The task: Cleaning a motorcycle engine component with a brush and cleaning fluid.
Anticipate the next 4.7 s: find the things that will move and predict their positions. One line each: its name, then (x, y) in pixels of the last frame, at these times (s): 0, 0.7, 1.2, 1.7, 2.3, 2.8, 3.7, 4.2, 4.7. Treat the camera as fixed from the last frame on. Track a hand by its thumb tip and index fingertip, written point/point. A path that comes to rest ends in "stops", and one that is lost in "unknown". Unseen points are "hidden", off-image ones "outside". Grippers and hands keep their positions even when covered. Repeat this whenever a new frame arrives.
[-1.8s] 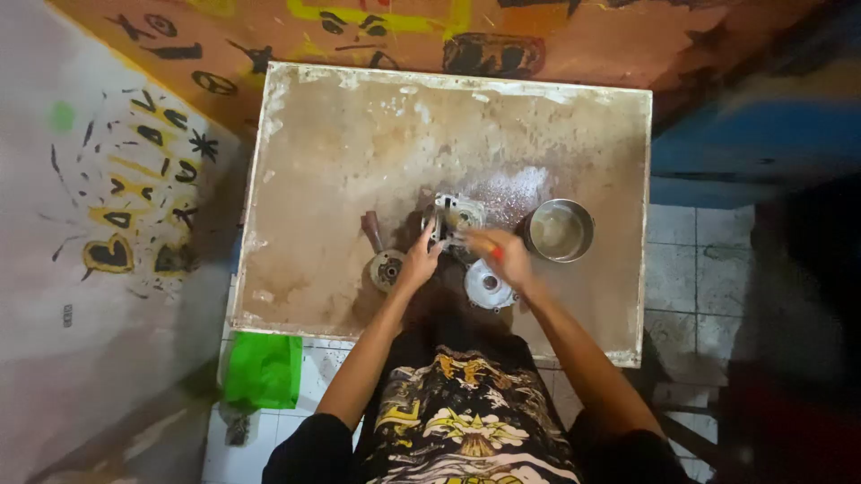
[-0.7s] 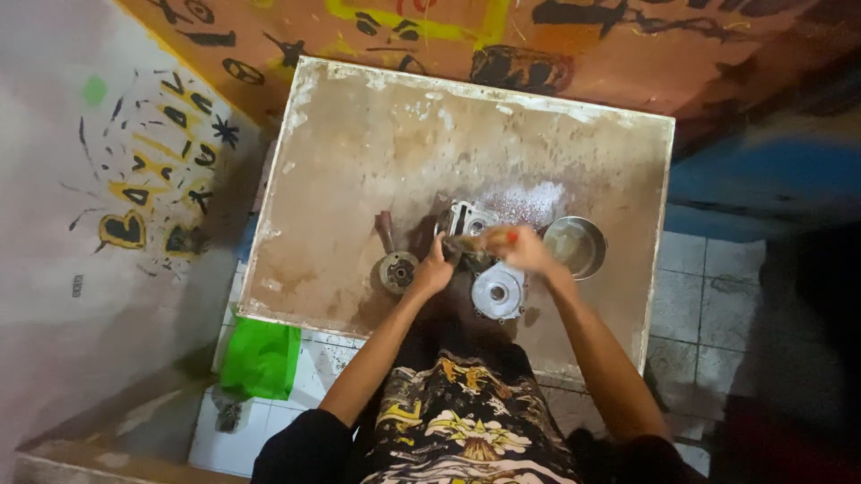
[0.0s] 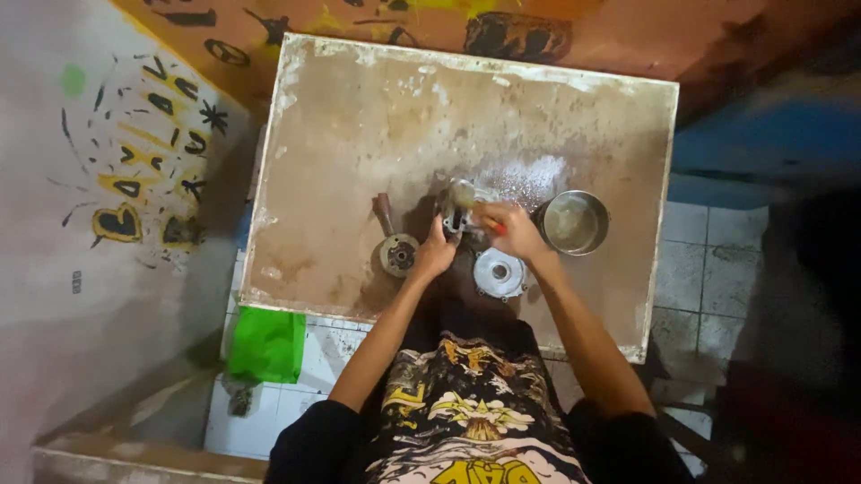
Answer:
wooden brush with red-tipped handle: (476, 210) (485, 210) (495, 193) (511, 210) (468, 240) (471, 247) (459, 236) stops
left hand: (459, 234)/(438, 212) (459, 236)/(437, 214) (459, 235)/(438, 214) (459, 234)/(437, 212) (451, 243)/(444, 215) (466, 250)/(454, 231) (461, 246)/(459, 239) (456, 250)/(449, 228) (456, 243)/(451, 234)
right hand: (485, 226)/(476, 215) (503, 224)/(487, 211) (497, 205)/(490, 194) (513, 216)/(510, 208) (469, 244)/(467, 239) (469, 251)/(468, 243) (458, 243)/(458, 236) (464, 247)/(464, 238) (470, 240)/(471, 234)

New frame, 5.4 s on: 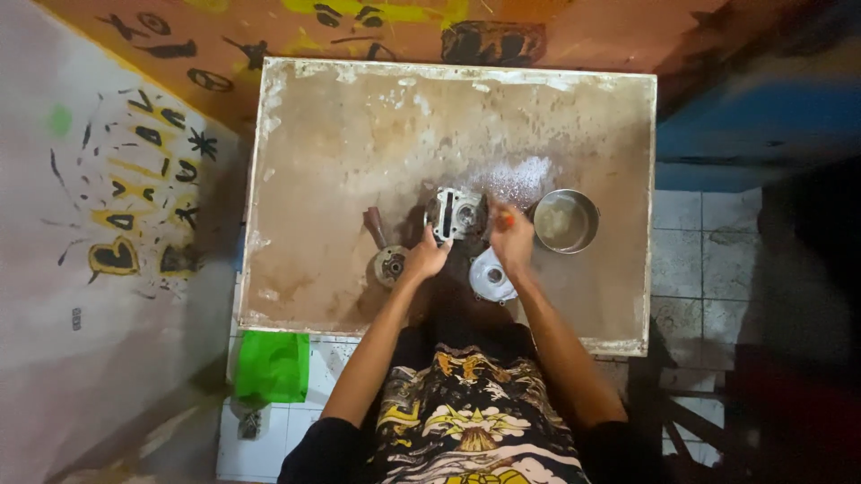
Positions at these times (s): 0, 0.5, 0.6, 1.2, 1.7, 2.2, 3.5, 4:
wooden brush with red-tipped handle: (495, 208) (492, 206) (459, 217) (471, 211) (477, 214) (499, 212) (505, 223) (517, 221)
right hand: (494, 208)/(495, 205) (494, 207)/(492, 198) (464, 225)/(459, 214) (469, 209)/(468, 207) (476, 214)/(474, 212) (495, 212)/(494, 208) (500, 224)/(499, 222) (511, 221)/(512, 228)

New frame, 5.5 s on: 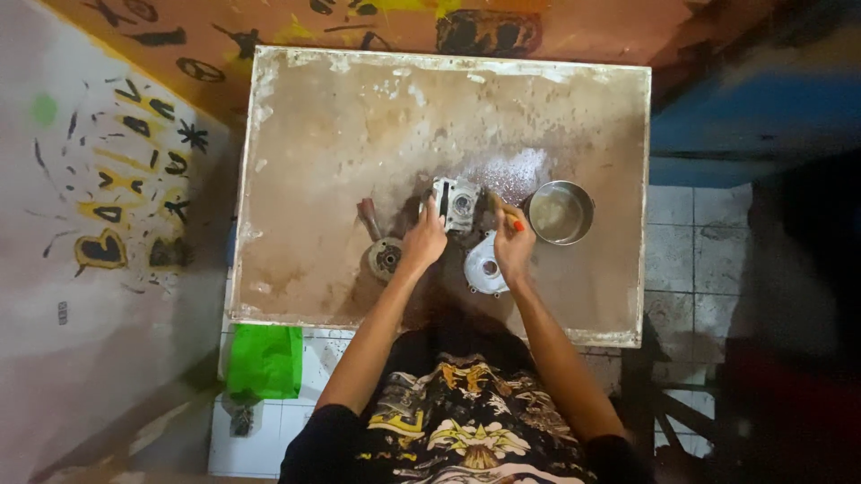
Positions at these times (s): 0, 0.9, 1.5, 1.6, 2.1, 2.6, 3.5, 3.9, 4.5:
wooden brush with red-tipped handle: (503, 210) (500, 211) (459, 241) (476, 232) (503, 204) (491, 207) (472, 211) (484, 211) (465, 223)
left hand: (443, 220)/(428, 196) (433, 200)/(427, 201) (430, 202)/(430, 201) (430, 200)/(428, 202) (429, 207)/(427, 190) (431, 200)/(423, 194) (427, 195)/(426, 199) (433, 195)/(431, 198) (431, 212)/(432, 196)
right hand: (494, 213)/(494, 208) (496, 216)/(497, 209) (464, 246)/(463, 236) (477, 233)/(476, 228) (494, 208)/(494, 199) (490, 211)/(489, 195) (475, 220)/(472, 210) (484, 218)/(485, 211) (468, 227)/(467, 220)

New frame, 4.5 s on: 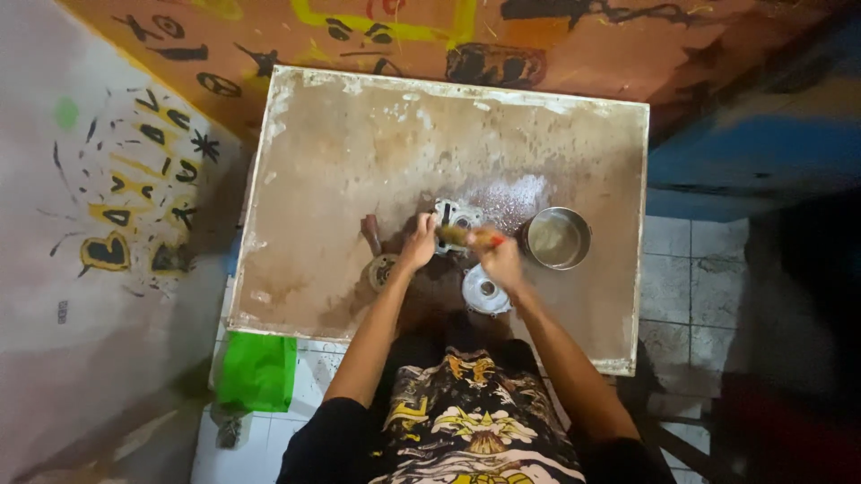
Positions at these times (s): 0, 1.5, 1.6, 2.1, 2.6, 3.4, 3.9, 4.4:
wooden brush with red-tipped handle: (468, 237) (468, 226) (461, 253) (457, 240) (480, 241) (481, 241) (569, 243) (566, 233)
left hand: (434, 229)/(435, 213) (453, 248)/(432, 230) (452, 253)/(432, 228) (451, 249)/(440, 237) (452, 247)/(438, 227) (456, 245)/(438, 223) stops
right hand: (471, 241)/(470, 234) (481, 240)/(471, 232) (477, 263)/(461, 250) (461, 240)/(459, 235) (484, 242)/(479, 232) (485, 243)/(484, 233) (575, 236)/(574, 237) (562, 231)/(562, 230)

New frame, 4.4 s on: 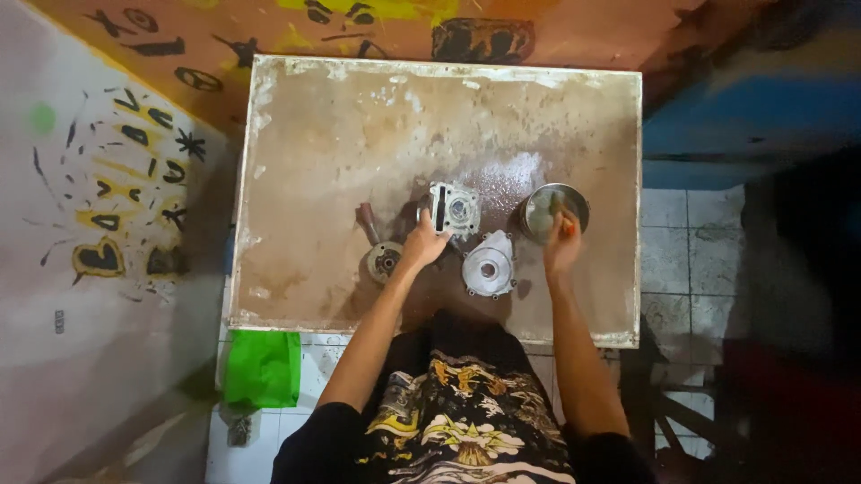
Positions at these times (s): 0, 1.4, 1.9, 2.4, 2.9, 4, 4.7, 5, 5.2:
wooden brush with red-tipped handle: (561, 214) (501, 211) (489, 217) (478, 214) (463, 206) (463, 219) (473, 221) (502, 214) (460, 231)
right hand: (557, 213)/(557, 211) (514, 207)/(513, 206) (499, 214)/(500, 207) (474, 222)/(474, 216) (470, 215)/(463, 206) (466, 218)/(462, 211) (478, 224)/(477, 217) (492, 216)/(492, 210) (465, 236)/(466, 226)

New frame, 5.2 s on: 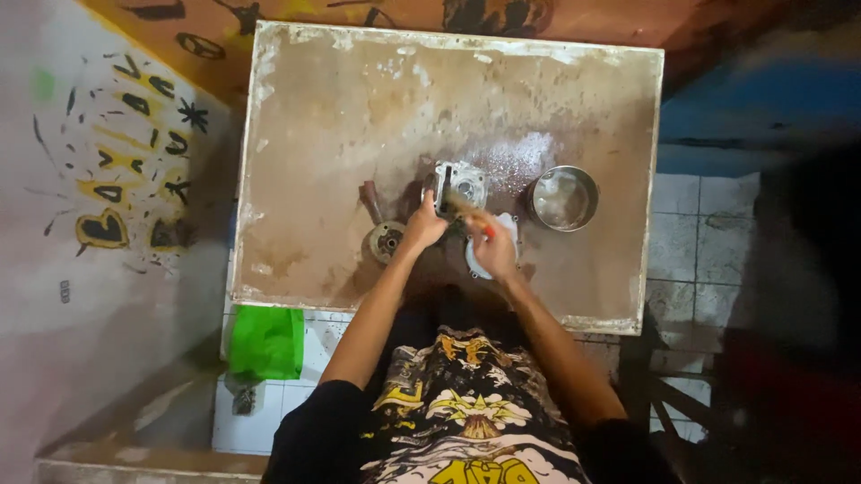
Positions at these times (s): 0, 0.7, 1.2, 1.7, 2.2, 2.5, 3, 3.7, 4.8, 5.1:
wooden brush with red-tipped handle: (470, 214) (503, 191) (487, 202) (464, 204) (441, 219) (488, 181) (457, 203) (506, 190) (459, 221) (515, 195)
left hand: (449, 216)/(433, 190) (455, 214)/(437, 194) (455, 213)/(434, 192) (456, 211)/(431, 191) (452, 223)/(449, 210) (456, 214)/(436, 193) (456, 214)/(434, 192) (455, 217)/(427, 183) (452, 217)/(433, 189) (459, 214)/(436, 190)
right hand: (474, 220)/(476, 209) (499, 197)/(499, 193) (492, 208)/(487, 198) (475, 210)/(473, 191) (442, 231)/(443, 219) (492, 191)/(493, 175) (469, 214)/(463, 204) (499, 194)/(497, 188) (466, 221)/(470, 212) (510, 195)/(509, 192)

